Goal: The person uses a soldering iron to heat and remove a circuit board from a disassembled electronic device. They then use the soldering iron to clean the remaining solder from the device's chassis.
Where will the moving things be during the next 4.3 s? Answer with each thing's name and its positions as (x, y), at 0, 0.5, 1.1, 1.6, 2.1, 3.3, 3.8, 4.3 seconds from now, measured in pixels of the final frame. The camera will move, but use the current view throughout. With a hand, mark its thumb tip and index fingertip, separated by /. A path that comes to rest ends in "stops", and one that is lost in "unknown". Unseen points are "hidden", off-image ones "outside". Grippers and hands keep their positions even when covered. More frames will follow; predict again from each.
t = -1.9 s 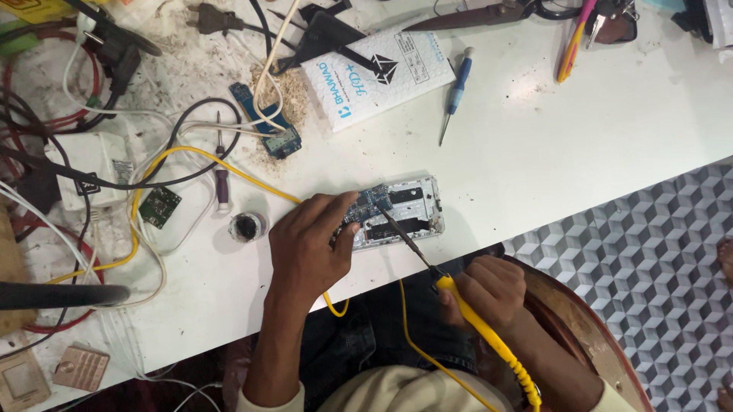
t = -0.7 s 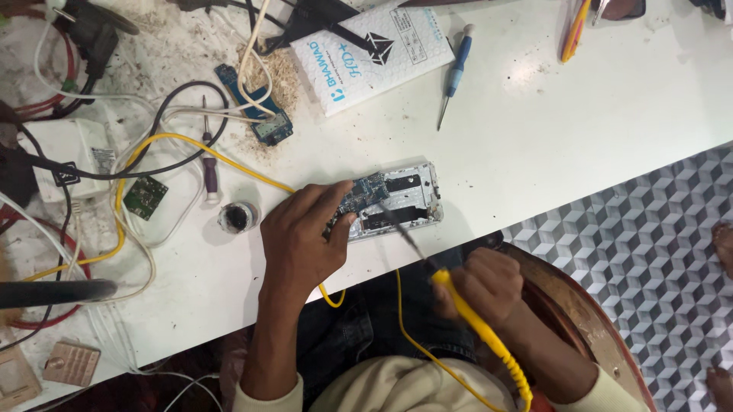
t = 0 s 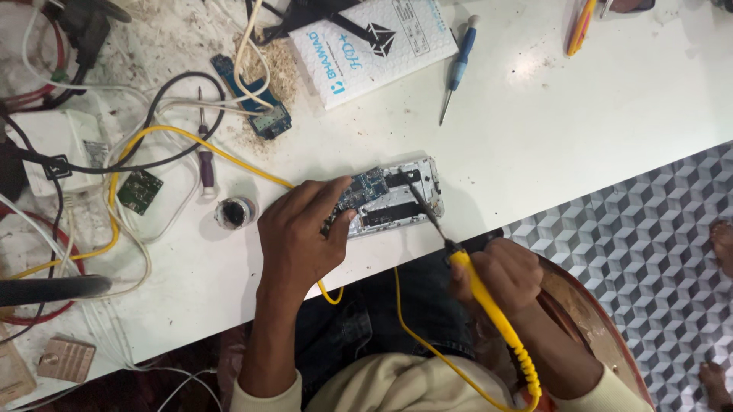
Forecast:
yellow soldering iron: (465, 269) (451, 293) (454, 291) (459, 280) (454, 284) (449, 283) (453, 283) (456, 280)
right hand: (458, 261)/(471, 268) (445, 278)/(461, 279) (446, 278)/(461, 280) (451, 268)/(464, 272) (447, 274)/(460, 275) (441, 274)/(455, 275) (445, 274)/(458, 274) (450, 268)/(462, 272)

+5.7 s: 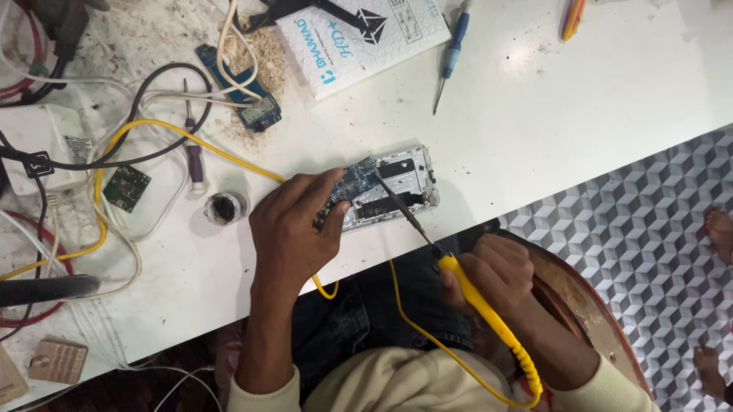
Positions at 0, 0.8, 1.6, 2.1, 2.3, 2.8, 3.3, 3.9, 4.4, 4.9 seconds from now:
yellow soldering iron: (455, 271) (455, 269) (450, 272) (451, 274) (450, 273) (449, 270) (446, 271) (441, 274) (439, 273) (450, 268)
small blue rectangular circuit board: (353, 181) (352, 182) (354, 196) stops
left hand: (345, 204)/(338, 172) (344, 204)/(337, 172) (346, 215)/(344, 181) (351, 216)/(344, 182) stops
right hand: (450, 260)/(460, 265) (449, 260)/(461, 261) (441, 260)/(456, 265) (448, 260)/(462, 271) (449, 259)/(463, 273) (447, 259)/(463, 274) (441, 259)/(466, 282) (436, 261)/(460, 284) (436, 261)/(460, 283) (445, 256)/(458, 264)

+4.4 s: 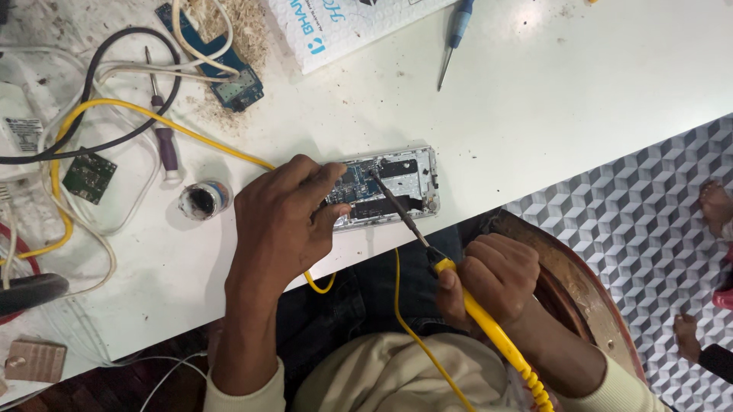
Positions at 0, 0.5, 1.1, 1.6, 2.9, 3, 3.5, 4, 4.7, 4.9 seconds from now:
right hand: (449, 261)/(474, 285) (461, 259)/(472, 264) (453, 262)/(478, 282) (453, 265)/(478, 289) (442, 262)/(471, 292) (441, 260)/(470, 291) (440, 259)/(470, 294) (440, 258)/(472, 292) (436, 259)/(470, 291) (447, 255)/(477, 288)

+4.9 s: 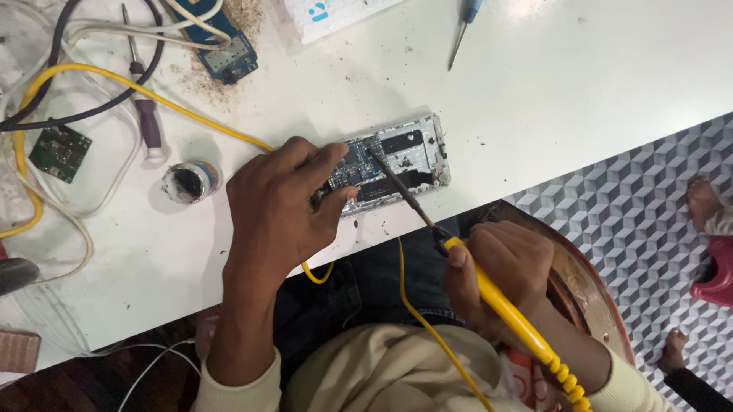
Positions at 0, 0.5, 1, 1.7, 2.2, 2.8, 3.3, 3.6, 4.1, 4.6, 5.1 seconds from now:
yellow soldering iron: (460, 252) (452, 249) (446, 250) (448, 248) (446, 248) (453, 262) (456, 266) (455, 262) stops
white and silver phone chassis: (377, 167) (381, 150) (378, 150) (378, 150) (379, 162) stops
right hand: (456, 242)/(485, 275) (447, 240)/(475, 268) (440, 243)/(473, 269) (441, 241)/(473, 267) (439, 240)/(471, 268) (448, 250)/(481, 279) (456, 253)/(486, 282) (452, 250)/(481, 279) (450, 248)/(479, 276) (448, 248)/(478, 276) (444, 247)/(475, 275)

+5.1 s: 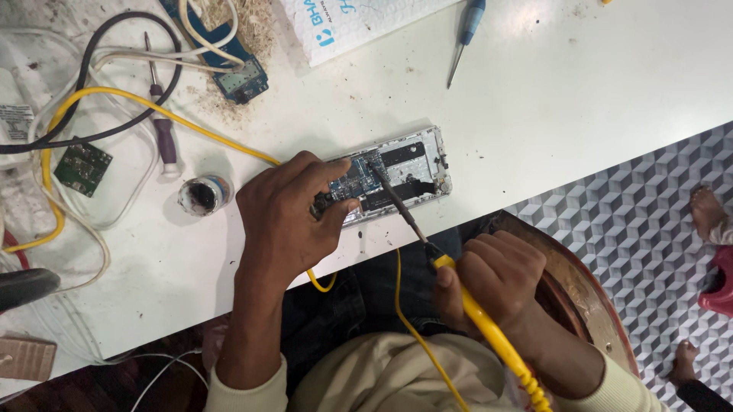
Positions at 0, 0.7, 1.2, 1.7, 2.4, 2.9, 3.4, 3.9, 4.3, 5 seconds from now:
yellow soldering iron: (450, 270) (468, 275) (453, 273) (453, 279) (445, 282) (442, 282) (435, 285) (435, 284) (447, 271) (471, 252)
left hand: (358, 202)/(345, 165) (354, 198)/(344, 156) (356, 199)/(340, 151) (359, 199)/(342, 155) (358, 202)/(344, 159) (357, 201)/(343, 158) (356, 200)/(341, 159) (355, 199)/(340, 160) stops
right hand: (444, 258)/(475, 285) (466, 268)/(485, 282) (452, 266)/(478, 285) (451, 270)/(471, 279) (437, 270)/(478, 293) (432, 271)/(473, 298) (429, 273)/(462, 301) (429, 273)/(459, 298) (436, 261)/(472, 289) (465, 253)/(492, 227)

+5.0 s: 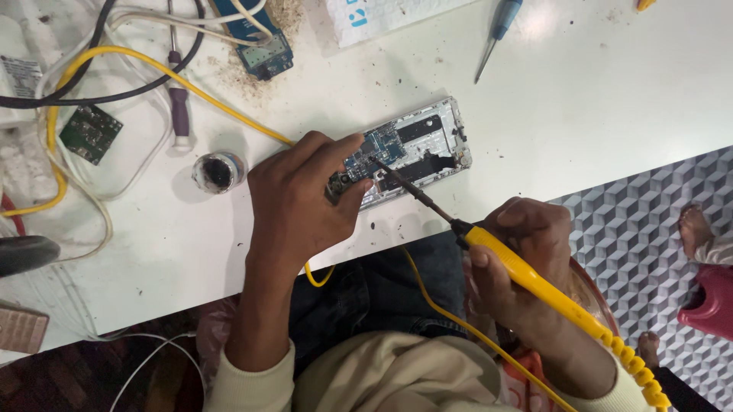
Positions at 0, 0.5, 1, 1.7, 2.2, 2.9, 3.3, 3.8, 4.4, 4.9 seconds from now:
yellow soldering iron: (488, 244) (517, 230) (464, 221) (471, 247) (473, 254) (465, 272) (470, 263) (470, 258) (455, 260) (464, 241)
small blue rectangular circuit board: (373, 152) (374, 150) (361, 151) (361, 143) (366, 144) (347, 124) (355, 130) (336, 118) stops
white and silver phone chassis: (397, 154) (397, 154) (397, 154) (391, 158) (388, 174) (383, 188) (383, 191) (383, 191) (395, 173) (404, 164)
left hand: (369, 185)/(360, 139) (368, 180)/(360, 136) (366, 176)/(357, 131) (366, 172)/(350, 130) (362, 169)/(353, 132) (355, 153)/(331, 127) (356, 156)/(336, 130) (325, 149)/(322, 114) (346, 152)/(334, 152) (348, 150)/(337, 153)
right hand: (483, 245)/(510, 220) (502, 228)/(524, 221) (460, 217)/(466, 202) (463, 249)/(465, 243) (471, 251)/(477, 245) (468, 270)/(472, 274) (472, 262)/(476, 261) (470, 259)/(473, 251) (460, 256)/(458, 252) (454, 247)/(463, 237)

